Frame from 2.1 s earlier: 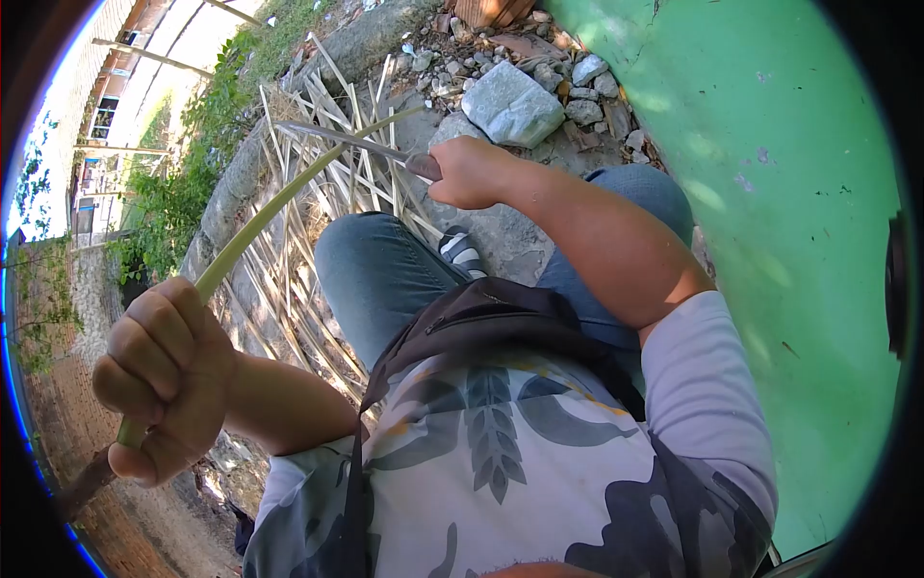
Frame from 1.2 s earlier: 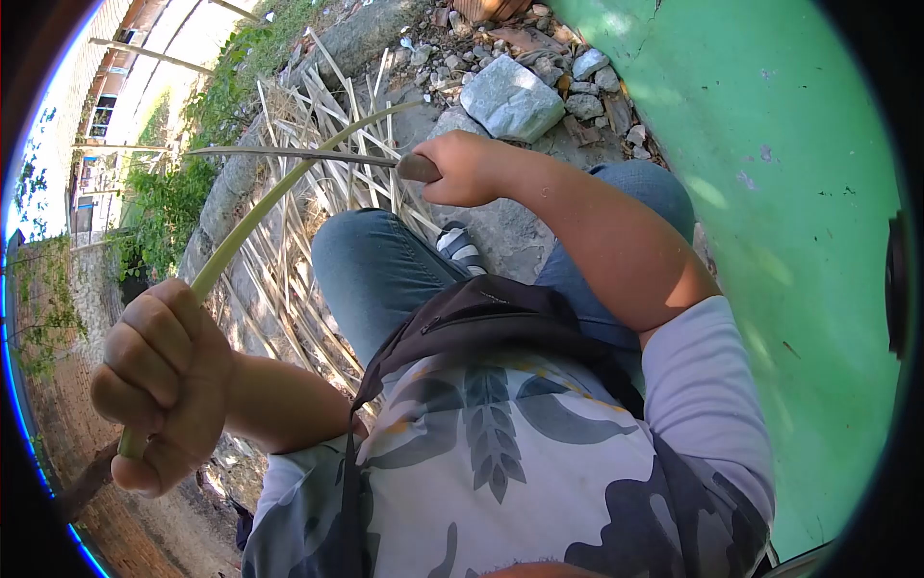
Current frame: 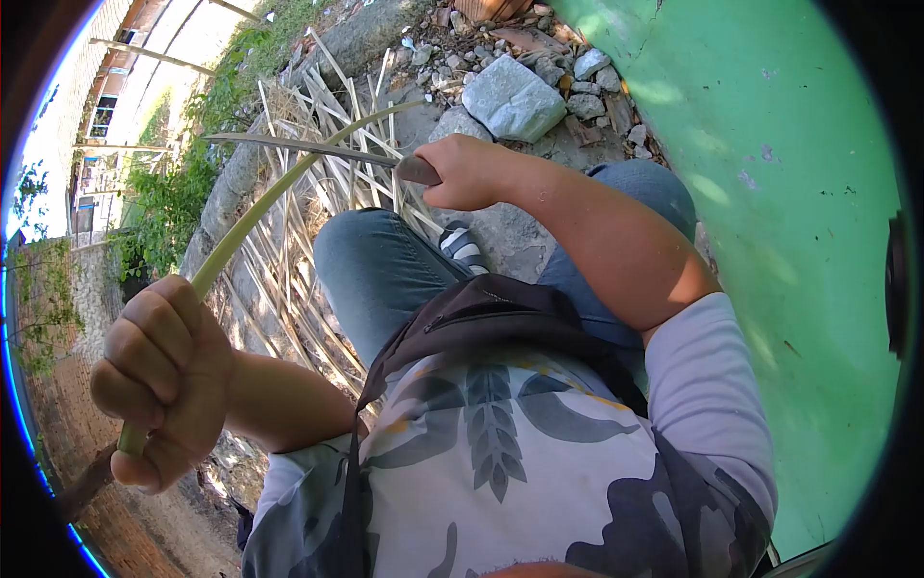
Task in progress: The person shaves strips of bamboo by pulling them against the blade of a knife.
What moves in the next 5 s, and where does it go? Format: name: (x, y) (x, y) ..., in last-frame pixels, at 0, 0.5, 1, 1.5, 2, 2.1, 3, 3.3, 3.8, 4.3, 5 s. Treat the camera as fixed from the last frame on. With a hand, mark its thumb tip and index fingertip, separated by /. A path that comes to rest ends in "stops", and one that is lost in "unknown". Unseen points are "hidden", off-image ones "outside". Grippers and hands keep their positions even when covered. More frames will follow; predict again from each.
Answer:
long knife with wooden handle: (342, 152) (324, 161) (317, 167) (323, 161) (340, 155) (330, 159) (372, 142) (345, 150) (348, 149) (363, 143) (361, 144)
right hand: (431, 191)/(428, 177) (427, 199)/(422, 183) (421, 205)/(418, 187) (428, 199)/(421, 181) (430, 195)/(428, 179) (426, 200)/(421, 183) (446, 183)/(447, 168) (435, 188)/(433, 172) (438, 191)/(435, 177) (443, 181)/(444, 169) (441, 182)/(441, 168)

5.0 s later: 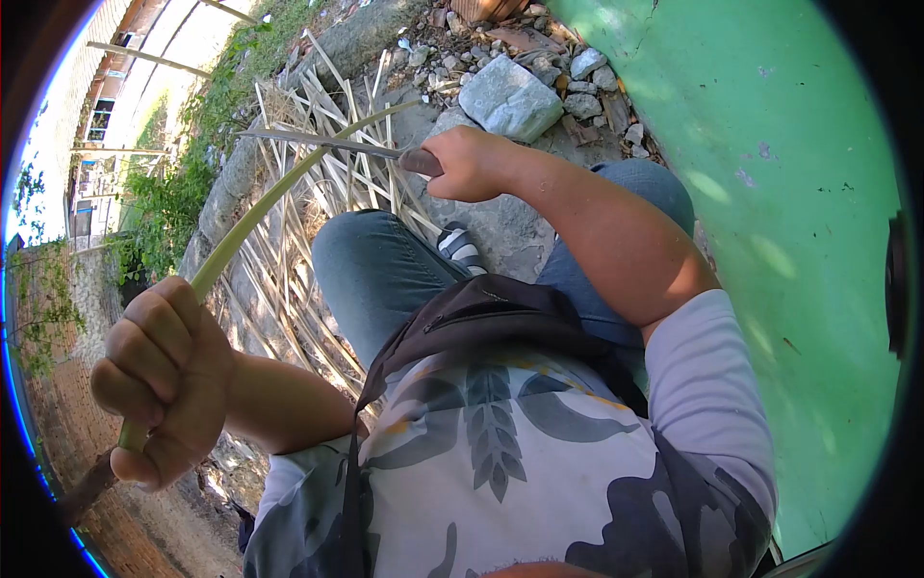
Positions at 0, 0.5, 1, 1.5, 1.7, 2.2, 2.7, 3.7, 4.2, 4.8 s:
long knife with wooden handle: (358, 146) (342, 152) (348, 150) (360, 149) (299, 178) (326, 160) (372, 140) (333, 155) (349, 146) (349, 145)
right hand: (438, 183)/(438, 169) (430, 188)/(427, 174) (434, 186)/(430, 171) (432, 186)/(427, 169) (416, 209)/(402, 190) (426, 195)/(418, 178) (442, 181)/(446, 166) (429, 194)/(431, 180) (437, 187)/(438, 175) (436, 185)/(436, 171)

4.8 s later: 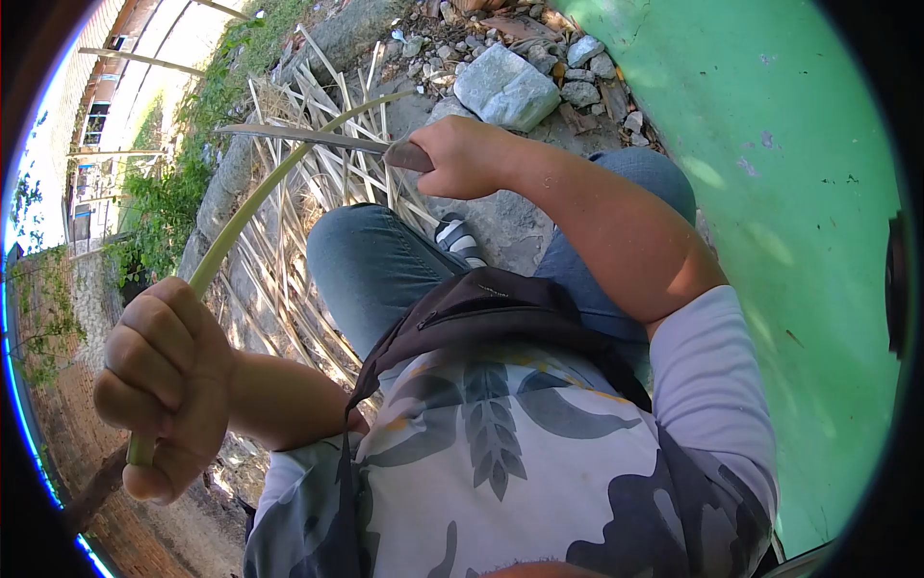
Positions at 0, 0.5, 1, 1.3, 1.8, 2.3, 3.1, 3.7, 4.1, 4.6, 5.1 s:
long knife with wooden handle: (338, 140) (341, 139) (344, 140) (334, 142) (317, 156) (314, 163) (352, 137) (354, 139) (345, 138) (355, 136) (346, 139)
thin green bamboo strip: (251, 205) (251, 207) (243, 213) (236, 207) (231, 216) (227, 215) (231, 218) (235, 222) (234, 221) (237, 221) (215, 225)
left hand: (141, 497)/(160, 415) (143, 499)/(160, 416) (143, 493)/(157, 417) (133, 483)/(151, 406) (117, 471)/(138, 408) (108, 457)/(132, 402) unknown
right hand: (427, 178)/(427, 163) (431, 176)/(429, 162) (429, 176)/(432, 164) (424, 174)/(421, 159) (419, 180)/(409, 163) (416, 189)/(411, 175) (425, 170)/(424, 156) (431, 173)/(429, 159) (428, 174)/(421, 160) (429, 175)/(430, 162) (432, 171)/(431, 159)

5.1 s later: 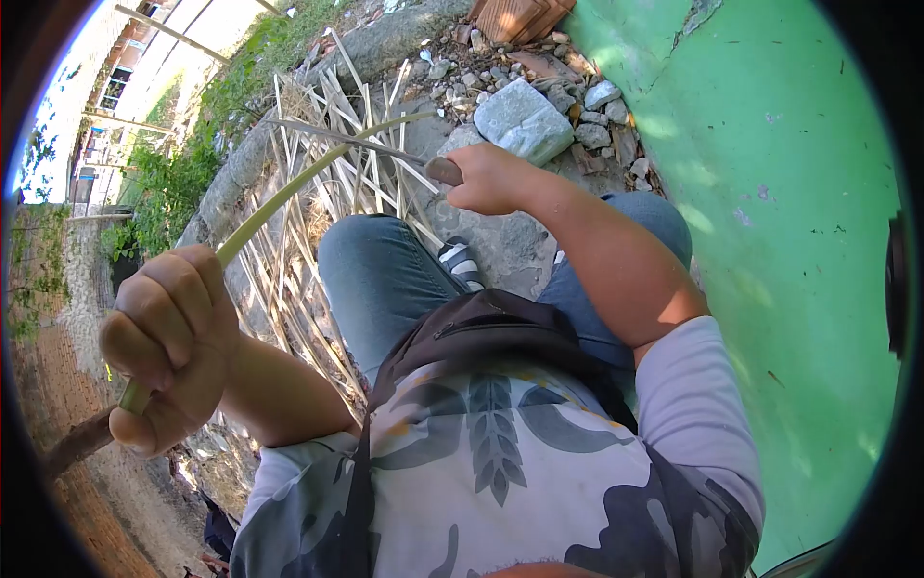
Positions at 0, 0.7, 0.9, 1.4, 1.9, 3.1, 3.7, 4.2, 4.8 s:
long knife with wooden handle: (381, 149) (337, 178) (327, 176) (310, 188) (316, 196) (337, 179) (329, 174) (322, 161) hidden
thin green bamboo strip: (280, 198) (166, 265) (151, 290) (148, 308) (160, 326) (133, 297) (188, 246) (196, 300) (383, 234)
left hand: (121, 446)/(162, 375) (113, 434)/(164, 367) (112, 440)/(163, 375) (116, 433)/(167, 365) (125, 432)/(174, 364) (111, 437)/(166, 365) (112, 440)/(170, 373) (178, 507)/(218, 405) (467, 456)/(425, 394)
right hand: (458, 192)/(457, 180) (439, 223)/(434, 206) (439, 224)/(434, 212) (426, 240)/(420, 223) (433, 253)/(429, 235) (443, 227)/(437, 204) (457, 223)/(450, 204) (426, 223)/(395, 158) (420, 225)/(390, 177)

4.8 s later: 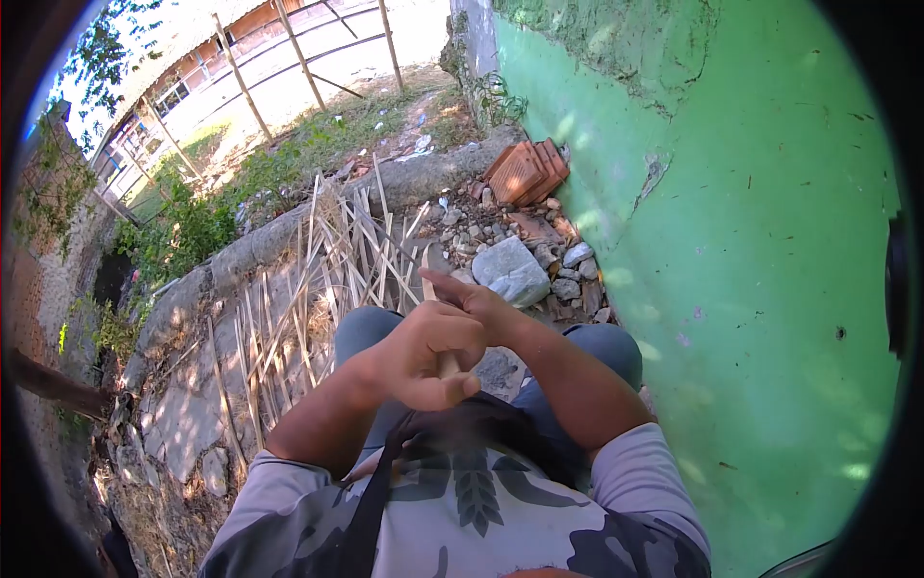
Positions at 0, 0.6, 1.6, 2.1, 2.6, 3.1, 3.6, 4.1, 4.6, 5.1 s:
long knife with wooden handle: hidden hidden (400, 299) (402, 308) (396, 306) (402, 293) (386, 289) (393, 285) (375, 283) (383, 290)
thin green bamboo strip: (429, 293) (431, 356) (418, 362) (409, 364) (410, 365) (427, 362) (419, 341) (330, 283) (315, 281) (312, 270)
left hand: (473, 386)/(448, 364) outside/(141, 400) (413, 427)/(416, 315) (380, 416)/(388, 301) unknown
right hand: (438, 310)/(426, 275) (433, 334)/(426, 316) (429, 350)/(420, 330) (422, 357)/(414, 337) (422, 359)/(414, 339) (426, 341)/(419, 319) (429, 339)/(416, 315) (435, 333)/(432, 297) (442, 335)/(449, 320) (447, 327)/(451, 313)

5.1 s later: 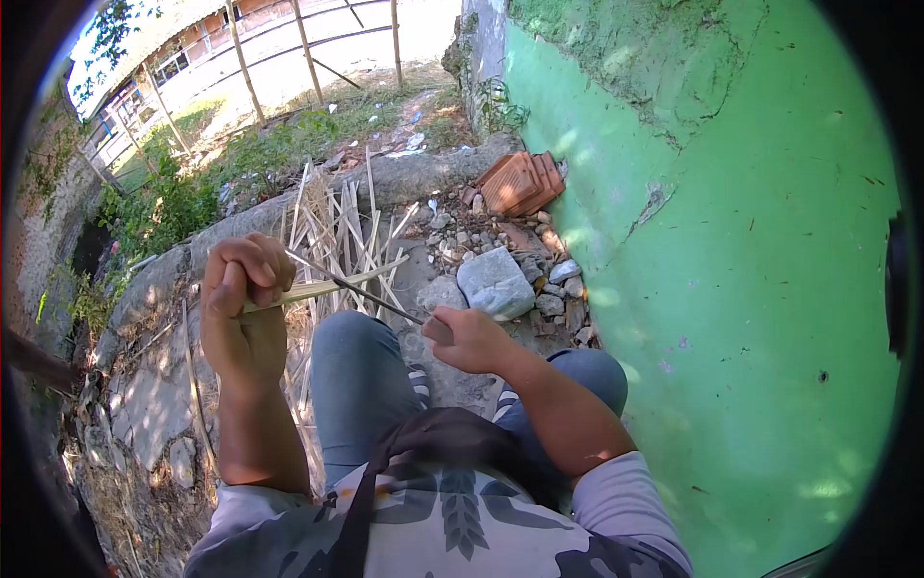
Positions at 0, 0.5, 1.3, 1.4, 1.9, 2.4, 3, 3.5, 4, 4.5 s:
long knife with wooden handle: (375, 299) (374, 288) (396, 281) (383, 283) (394, 281) (396, 284) stops
thin green bamboo strip: (315, 289) (329, 279) (382, 278) (381, 279) (373, 277) (369, 280) (385, 280) (398, 282) stops
left hand: (226, 263)/(254, 277) (213, 312)/(274, 309) (319, 352)/(325, 350) (316, 352)/(324, 351) (305, 341)/(316, 346) (297, 343)/(311, 346) (323, 359)/(331, 354) stops

